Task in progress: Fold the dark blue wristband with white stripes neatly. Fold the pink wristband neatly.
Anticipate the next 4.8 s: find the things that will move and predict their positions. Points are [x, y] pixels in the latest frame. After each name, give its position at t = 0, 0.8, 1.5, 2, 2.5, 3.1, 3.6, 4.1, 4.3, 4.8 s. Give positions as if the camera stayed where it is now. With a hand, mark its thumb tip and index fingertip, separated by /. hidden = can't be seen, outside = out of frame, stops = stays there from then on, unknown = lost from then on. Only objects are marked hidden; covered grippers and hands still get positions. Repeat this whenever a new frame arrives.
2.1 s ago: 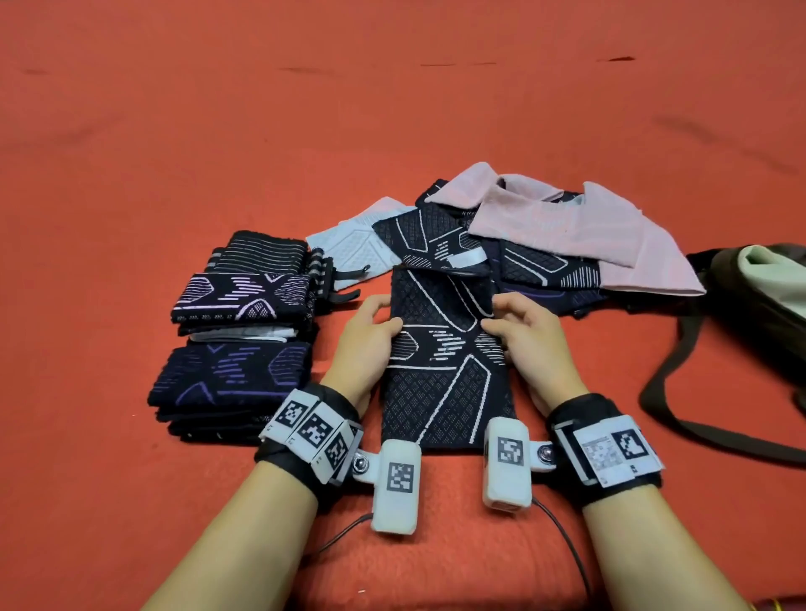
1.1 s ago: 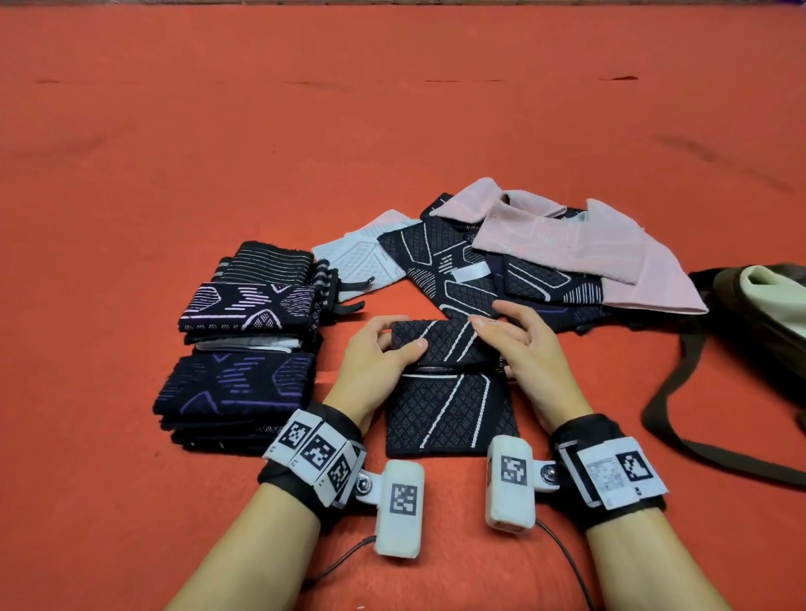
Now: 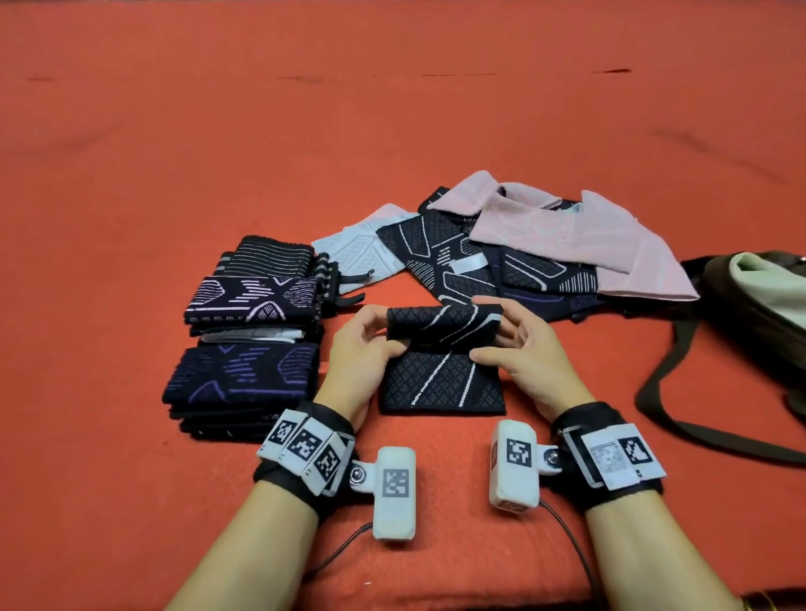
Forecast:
dark wristband with white stripes: [443, 355] [444, 351] [328, 318] [212, 369] [223, 377] [246, 363] stops
pink wristband: [554, 233] [554, 233] [554, 233] [554, 233] [554, 233] [554, 233] [554, 233] [554, 233] [548, 228] [485, 328]
left hand: [402, 352]/[408, 324] [421, 344]/[409, 306] [298, 282]/[314, 262] [212, 346]/[196, 343] [225, 316]/[221, 274] [270, 329]/[258, 290] [515, 300]/[520, 288] [472, 300]/[482, 288] [468, 297]/[478, 283] [460, 250]/[468, 279]
right hand: [475, 358]/[473, 307] [456, 341]/[465, 307] [385, 315]/[372, 295] [278, 367]/[275, 354] [276, 363]/[264, 317] [286, 336]/[291, 287] [503, 332]/[546, 279] [554, 273]/[558, 264] [559, 274]/[554, 274] [477, 313]/[458, 320]

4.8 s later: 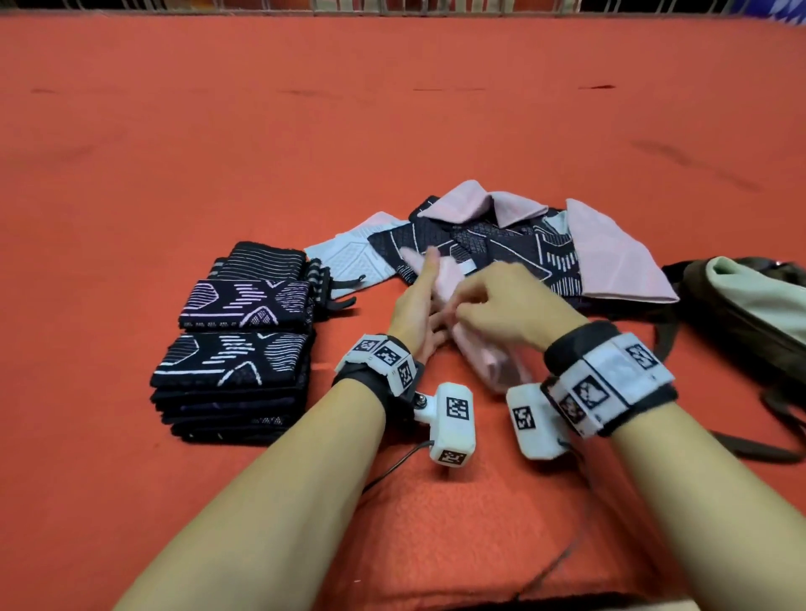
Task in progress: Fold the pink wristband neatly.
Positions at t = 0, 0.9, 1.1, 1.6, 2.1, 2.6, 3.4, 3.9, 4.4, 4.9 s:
pink wristband: [472, 330] [438, 352] [440, 359] [442, 373] [447, 362] [449, 360] [455, 348] [445, 337] [454, 342] [439, 335]
left hand: [447, 254]/[457, 283] [399, 303]/[417, 307] [377, 285]/[418, 303] [413, 320]/[403, 305] [420, 318]/[417, 309] [425, 340]/[425, 314] [428, 300]/[436, 314] [414, 342]/[419, 314] [433, 298]/[441, 312] [407, 333]/[417, 310]
right hand: [464, 314]/[446, 322] [464, 318]/[452, 297] [466, 317]/[448, 304] [445, 325]/[449, 299] [442, 329]/[461, 291] [456, 318]/[452, 303] [469, 333]/[469, 321] [491, 287]/[465, 289] [476, 340]/[471, 293] [455, 315]/[466, 307]

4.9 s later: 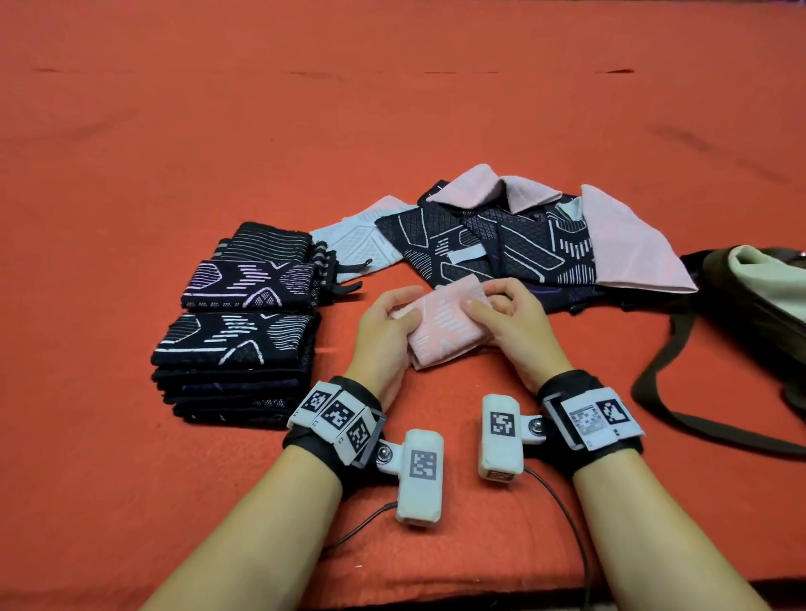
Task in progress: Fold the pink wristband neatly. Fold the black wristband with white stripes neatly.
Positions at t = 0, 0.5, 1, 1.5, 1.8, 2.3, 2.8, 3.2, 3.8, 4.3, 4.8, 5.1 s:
pink wristband: [447, 321] [442, 307] [452, 299] [452, 310] [428, 310] [356, 313] [343, 317] [341, 306] stops
black wristband with white stripes: [545, 248] [545, 248] [545, 248] [545, 248] [545, 248] [545, 248] [545, 248] [545, 239] [452, 302] [443, 323] [467, 270] [473, 271]
left hand: [414, 319]/[425, 296] [395, 324]/[410, 289] [411, 296]/[423, 290] [426, 311]/[424, 298] [405, 287]/[404, 278] [436, 296]/[392, 285] [404, 301]/[384, 287] [461, 294]/[439, 293] [403, 255]/[447, 277] [405, 263]/[418, 266] [435, 226]/[441, 214] [429, 255]/[447, 229]
right hand: [464, 302]/[475, 294] [476, 286]/[462, 297] [485, 286]/[480, 279] [461, 294]/[466, 293] [456, 300]/[455, 306] [412, 317]/[431, 330] [419, 289]/[411, 295] [514, 276]/[533, 254] [445, 294]/[466, 333] [417, 293]/[407, 263] [481, 248]/[469, 242] [495, 248]/[478, 235]

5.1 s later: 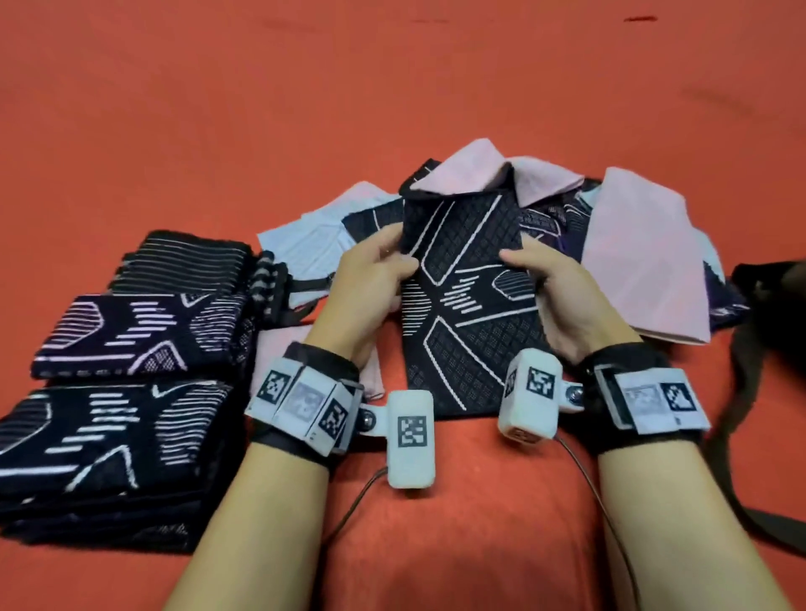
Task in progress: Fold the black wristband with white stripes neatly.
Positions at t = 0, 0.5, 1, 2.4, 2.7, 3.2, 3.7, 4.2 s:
black wristband with white stripes: [469, 302] [465, 320] [458, 315] [454, 288] [446, 292] [464, 310] [435, 307] [347, 362]
left hand: [410, 273]/[433, 235] [404, 204]/[432, 229] [426, 251]/[422, 221] [412, 263]/[415, 227] [404, 255]/[404, 227] [443, 258]/[428, 232] [391, 250]/[421, 235] [305, 287]/[326, 280]
right hand: [499, 261]/[475, 243] [491, 272]/[487, 261] [480, 260]/[473, 251] [484, 276]/[495, 221] [477, 280]/[486, 225] [488, 281]/[490, 262] [461, 270]/[462, 245] [360, 340]/[360, 305]

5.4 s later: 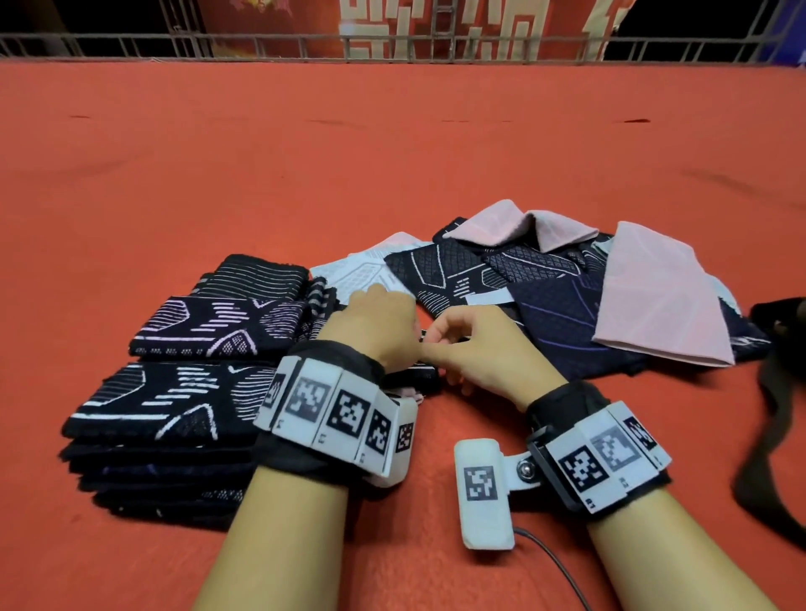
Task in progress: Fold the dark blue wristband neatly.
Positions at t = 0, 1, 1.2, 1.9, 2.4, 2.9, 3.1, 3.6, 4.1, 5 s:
black wristband with white stripes: [413, 370] [325, 335] stops
dark blue wristband with purple stripes: [564, 322] [455, 303] [454, 311] [440, 301] [484, 281] [484, 264] [477, 289] [499, 300] [504, 286] [476, 308]
pink wristband: [660, 296] [537, 303] [522, 323] [523, 381] stops
left hand: [413, 339]/[414, 330] [488, 261]/[477, 273] [449, 253]/[462, 261] [467, 228]/[466, 254] [448, 234]/[454, 251] [453, 266]/[458, 240] [415, 240]/[430, 205] [460, 255]/[466, 255] [494, 289]/[466, 244] [451, 227]/[437, 229]
right hand: [413, 351]/[427, 350] [478, 280]/[460, 264] [509, 264]/[500, 244] [461, 291]/[465, 252] [522, 253]/[526, 230] [520, 259]/[527, 226] [513, 263]/[513, 236] [552, 254]/[532, 241] [522, 255]/[525, 239] [507, 258]/[499, 254]

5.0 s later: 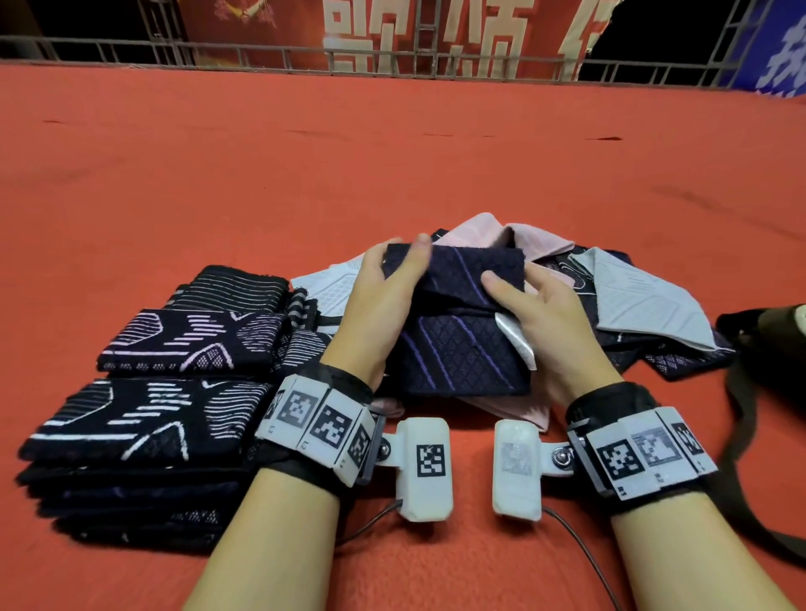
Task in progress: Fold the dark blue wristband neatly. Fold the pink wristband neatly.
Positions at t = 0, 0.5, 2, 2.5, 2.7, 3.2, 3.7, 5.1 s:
dark blue wristband with purple stripes: [456, 320] [471, 324] [461, 297] [473, 289] [455, 278] [448, 293] [417, 342] [411, 369]
left hand: [431, 240]/[418, 241] [457, 254]/[423, 231] [422, 284]/[439, 252] [433, 283]/[431, 253] [416, 268]/[415, 224] [400, 262]/[405, 236] [382, 291]/[404, 270] [396, 332]/[388, 333]
right hand: [487, 270]/[478, 266] [528, 246]/[490, 266] [489, 308]/[482, 266] [538, 273]/[492, 249] [503, 259]/[466, 261] [469, 279]/[454, 282] [404, 335]/[401, 318] [416, 343]/[395, 327]

